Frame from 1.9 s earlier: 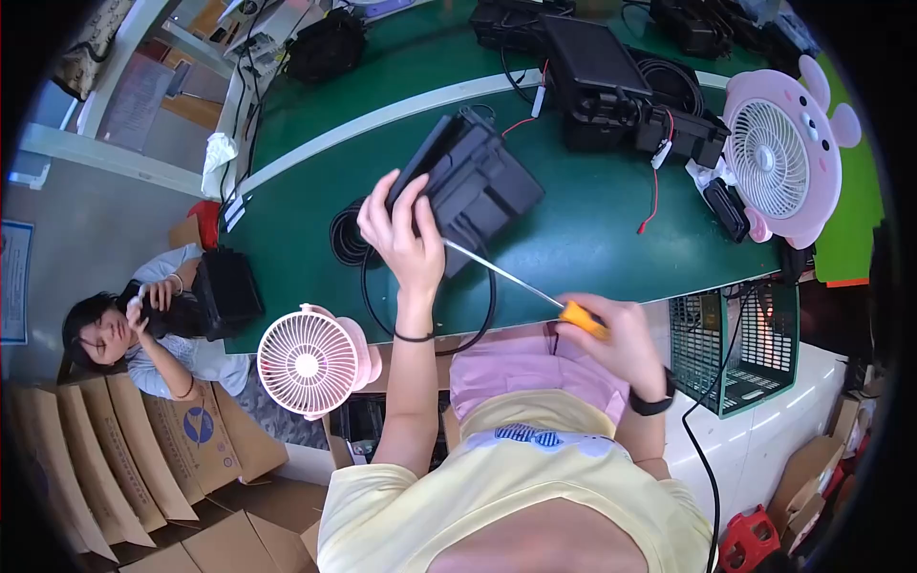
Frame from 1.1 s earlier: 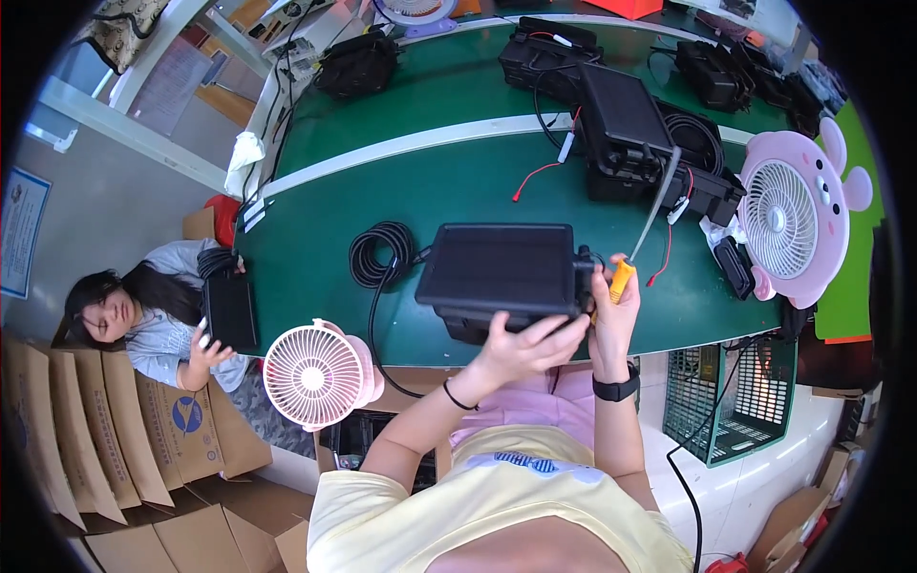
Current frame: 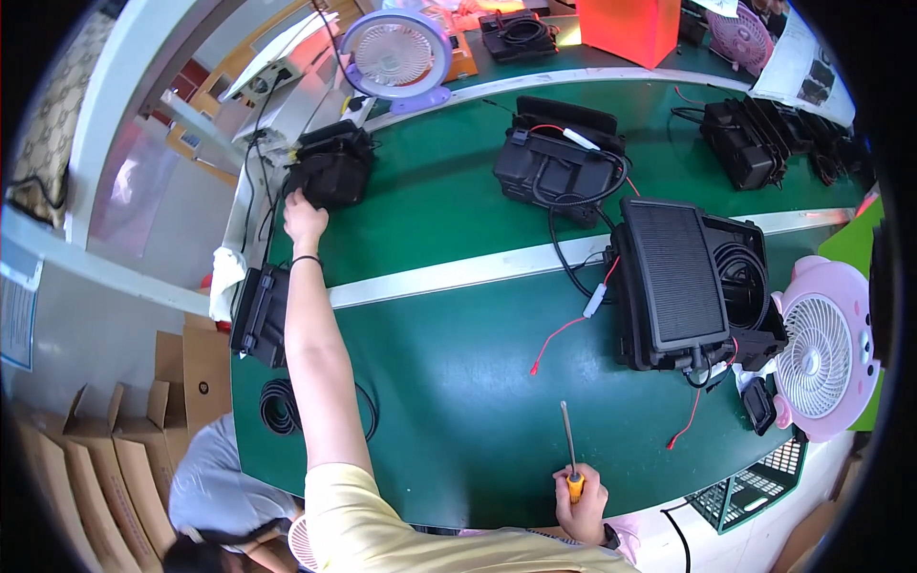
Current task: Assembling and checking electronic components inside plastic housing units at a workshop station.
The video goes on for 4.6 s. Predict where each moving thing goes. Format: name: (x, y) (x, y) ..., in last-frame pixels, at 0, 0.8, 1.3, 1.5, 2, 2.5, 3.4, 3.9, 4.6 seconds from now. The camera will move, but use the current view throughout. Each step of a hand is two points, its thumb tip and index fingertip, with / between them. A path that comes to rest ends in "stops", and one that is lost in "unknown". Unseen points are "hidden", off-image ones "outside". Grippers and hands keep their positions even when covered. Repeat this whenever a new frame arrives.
orange-handled screwdriver: (573, 466) (582, 441) (668, 447) (690, 452) (669, 459) (640, 472) (649, 459) (691, 408) (683, 449)
black plastic case with solar panel: (332, 165) (436, 316) (557, 483) (548, 496) (557, 496) (562, 471) (553, 498) (553, 504) (540, 512)
coiled black cable: hidden (418, 271) (550, 409) (572, 456) (567, 493) (403, 449) (423, 435) stops
left hand: (321, 210)/(297, 188) (441, 341)/(421, 322) (554, 437)/(528, 430) (568, 499)/(553, 501) (562, 507)/(569, 479) (445, 470)/(418, 458) (544, 519)/(532, 488) (543, 502)/(515, 486) (542, 496)/(519, 482)
right hand: (558, 476)/(574, 465) (565, 463)/(578, 448) (635, 456)/(645, 442) (658, 457)/(670, 443) (624, 472)/(648, 458) (592, 489)/(617, 477) (602, 484)/(625, 468) (657, 425)/(667, 415) (620, 460)/(646, 463)

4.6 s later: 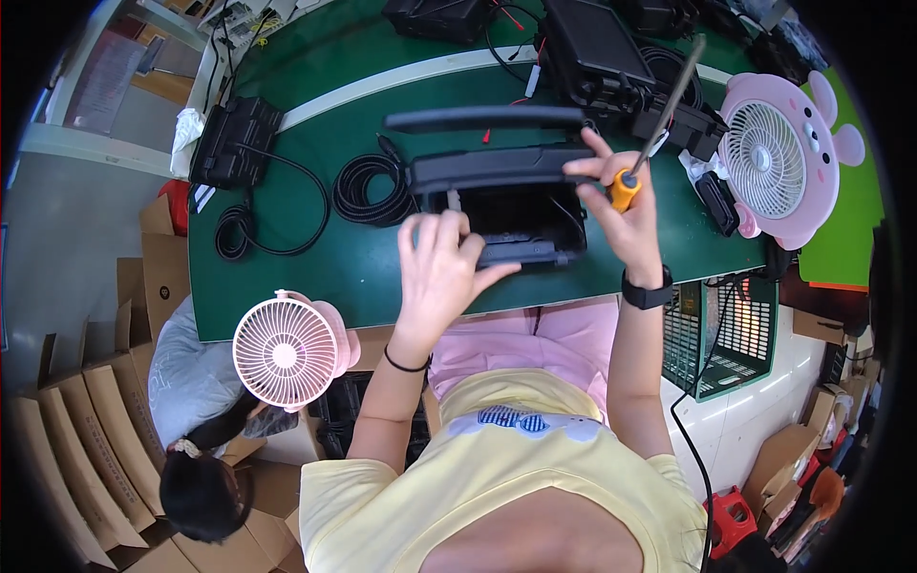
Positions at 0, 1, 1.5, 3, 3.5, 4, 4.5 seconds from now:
orange-handled screwdriver: (639, 165) (617, 134) (631, 218) (620, 214) (622, 232) (624, 210) (623, 204)
black plastic case with solar panel: (499, 193) (495, 190) (487, 208) (481, 207) (483, 209) (485, 208) (488, 203)
left hand: (505, 267)/(477, 245) (568, 256)/(555, 196) (555, 265)/(547, 234) (439, 253)/(418, 236) (417, 249)/(404, 240) (425, 241)/(397, 182) (431, 225)/(441, 224)
right hand: (578, 190)/(604, 179) (578, 164)/(595, 152) (567, 229)/(588, 232) (554, 220)/(577, 227) (555, 231)/(580, 240) (561, 212)/(582, 222) (567, 229)/(585, 227)

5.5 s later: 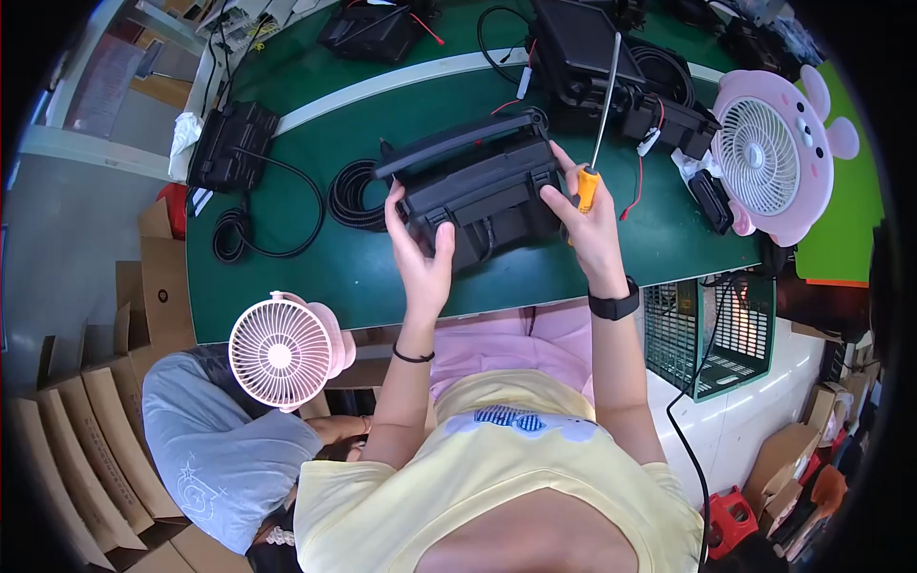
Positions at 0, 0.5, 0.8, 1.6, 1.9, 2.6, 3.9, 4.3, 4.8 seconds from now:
orange-handled screwdriver: (593, 163) (580, 156) (535, 232) (525, 239) (526, 239) (527, 236) (518, 249) (518, 252) (516, 258)
black plastic case with solar panel: (476, 192) (459, 171) (436, 146) (450, 147) (450, 146) (448, 143) (446, 146) stops
left hand: (450, 222)/(399, 185) (483, 170)/(476, 127) (454, 127)/(439, 104) (427, 131)/(421, 108) (427, 133)/(422, 108) (425, 133)/(423, 109) (427, 132)/(424, 109) (427, 132)/(424, 108) (448, 148)/(424, 116)
right hand: (544, 186)/(571, 190) (544, 177)/(560, 175) (556, 251)/(556, 233) (536, 262)/(540, 244) (536, 261)/(540, 246) (545, 257)/(545, 246) (533, 280)/(531, 253) (531, 278)/(530, 254) (528, 284)/(529, 257)

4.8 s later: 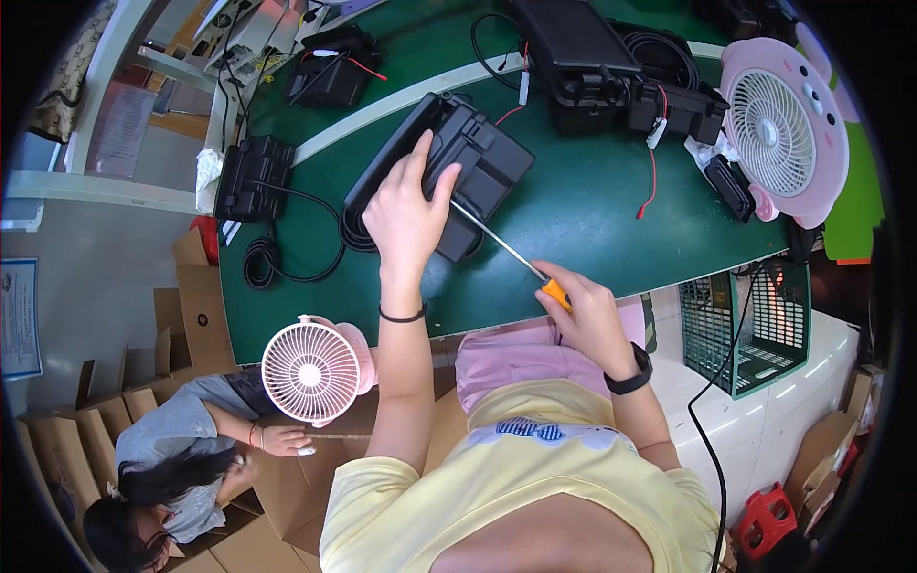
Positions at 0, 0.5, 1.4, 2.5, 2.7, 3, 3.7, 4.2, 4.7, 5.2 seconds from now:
orange-handled screwdriver: (532, 269) (617, 211) (621, 217) (619, 219) (620, 214) (623, 220) (603, 225) (641, 225) (629, 233) (642, 246)
black plastic case with solar panel: (444, 173) (454, 234) (332, 207) (316, 192) stops
black plastic case with solar panel: (335, 69) (335, 69) (335, 69) (388, 56) (443, 51) (460, 167) (490, 266) (524, 236) (498, 238) (518, 239)
coiled black cable: hidden hidden hidden hidden hidden hidden (527, 241) (571, 253) (534, 267) (526, 283)
left hand: (452, 166)/(425, 137) (478, 280)/(456, 262) (402, 164)/(366, 135) (365, 39)/(354, 40) (421, 49)/(411, 50) (587, 201)/(584, 179) (528, 299)/(504, 267) (553, 289)/(542, 263) (495, 186)/(472, 179) (518, 310)/(528, 281)
right hand: (545, 294)/(544, 267) (575, 227)/(597, 225) (589, 229)/(599, 232) (592, 232)/(598, 233) (592, 232)/(597, 232) (595, 232)/(600, 232) (589, 244)/(592, 245) (601, 258)/(626, 239) (597, 270)/(615, 242) (600, 273)/(625, 255)

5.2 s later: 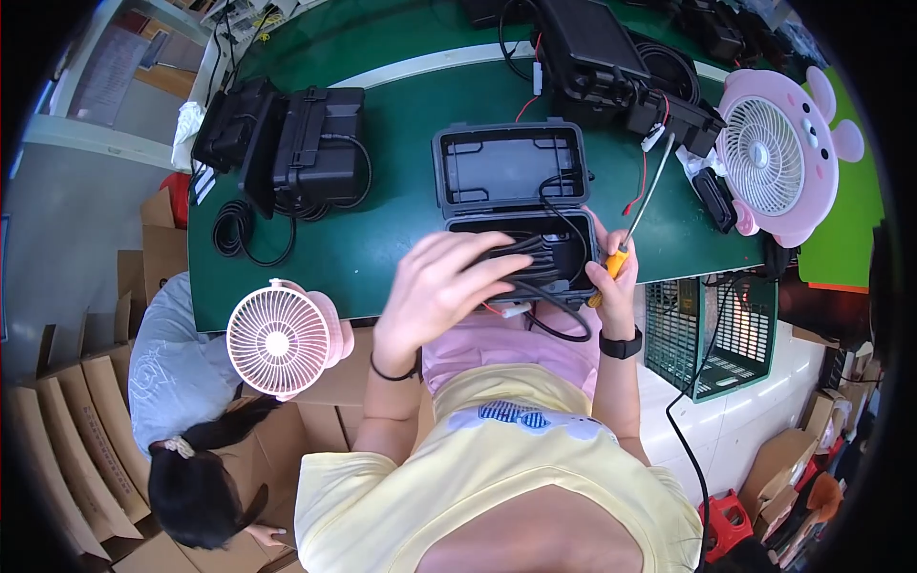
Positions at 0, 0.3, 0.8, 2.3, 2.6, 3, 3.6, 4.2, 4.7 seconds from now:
orange-handled screwdriver: (628, 241) (635, 244) (635, 234) (627, 237) (663, 213) (612, 151) (657, 204) (657, 190) (655, 193)
black plastic case with solar panel: (516, 215) (524, 211) (525, 207) (524, 210) (524, 220) (523, 220) (525, 201) (522, 192) (523, 188)
coiled black cable: (513, 262) (390, 211) (389, 242) stops
left hand: (505, 288)/(519, 259) (385, 271)/(392, 270) (434, 285)/(423, 249) (568, 309)/(592, 246) (562, 315)/(579, 253) (555, 313)/(531, 287) (551, 270)/(521, 232) (571, 262)/(566, 230) (482, 253)/(475, 218)
right hand: (584, 261)/(610, 247) (590, 261)/(619, 249) (594, 253)/(618, 239) (592, 260)/(613, 249) (635, 217)/(643, 218) (575, 170)/(596, 167) (599, 205)/(629, 213) (602, 194)/(628, 201) (604, 197)/(628, 205)

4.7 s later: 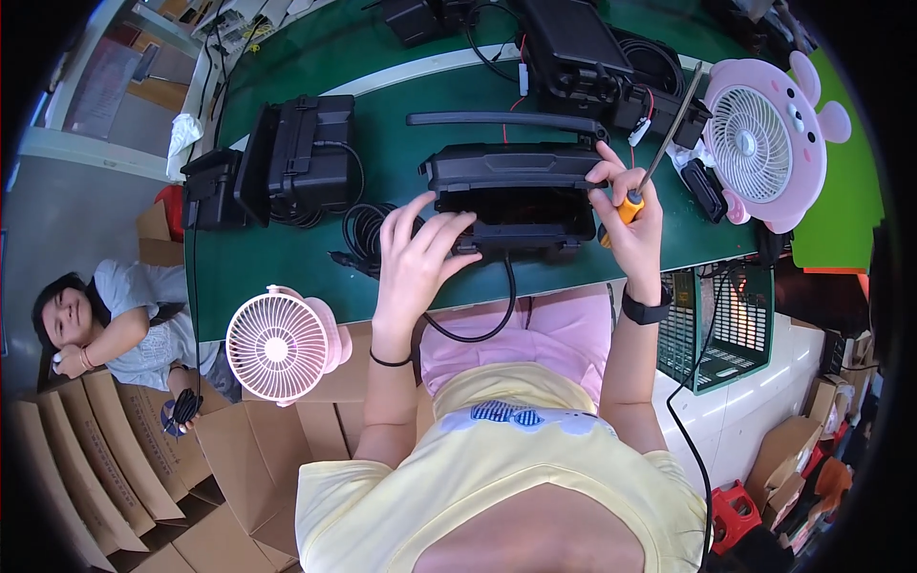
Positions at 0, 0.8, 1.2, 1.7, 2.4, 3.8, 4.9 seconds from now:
orange-handled screwdriver: (642, 186) (626, 200) (628, 197) (621, 224) (624, 181) (601, 217) (553, 248)
black plastic case with solar panel: (512, 186) (511, 179) (510, 178) (507, 178) (488, 198) (495, 169) (462, 166)
left hand: (475, 254)/(467, 218) (477, 228)/(444, 212) (479, 221)/(458, 198) (467, 204)/(422, 159) (448, 221)/(402, 190) (504, 185)/(499, 133) (442, 146)/(439, 130)
right hand: (592, 193)/(616, 199) (583, 205)/(602, 213) (587, 202)/(606, 209) (587, 235)/(603, 237) (564, 181)/(590, 194) (575, 205)/(593, 210) (570, 273)/(573, 255)

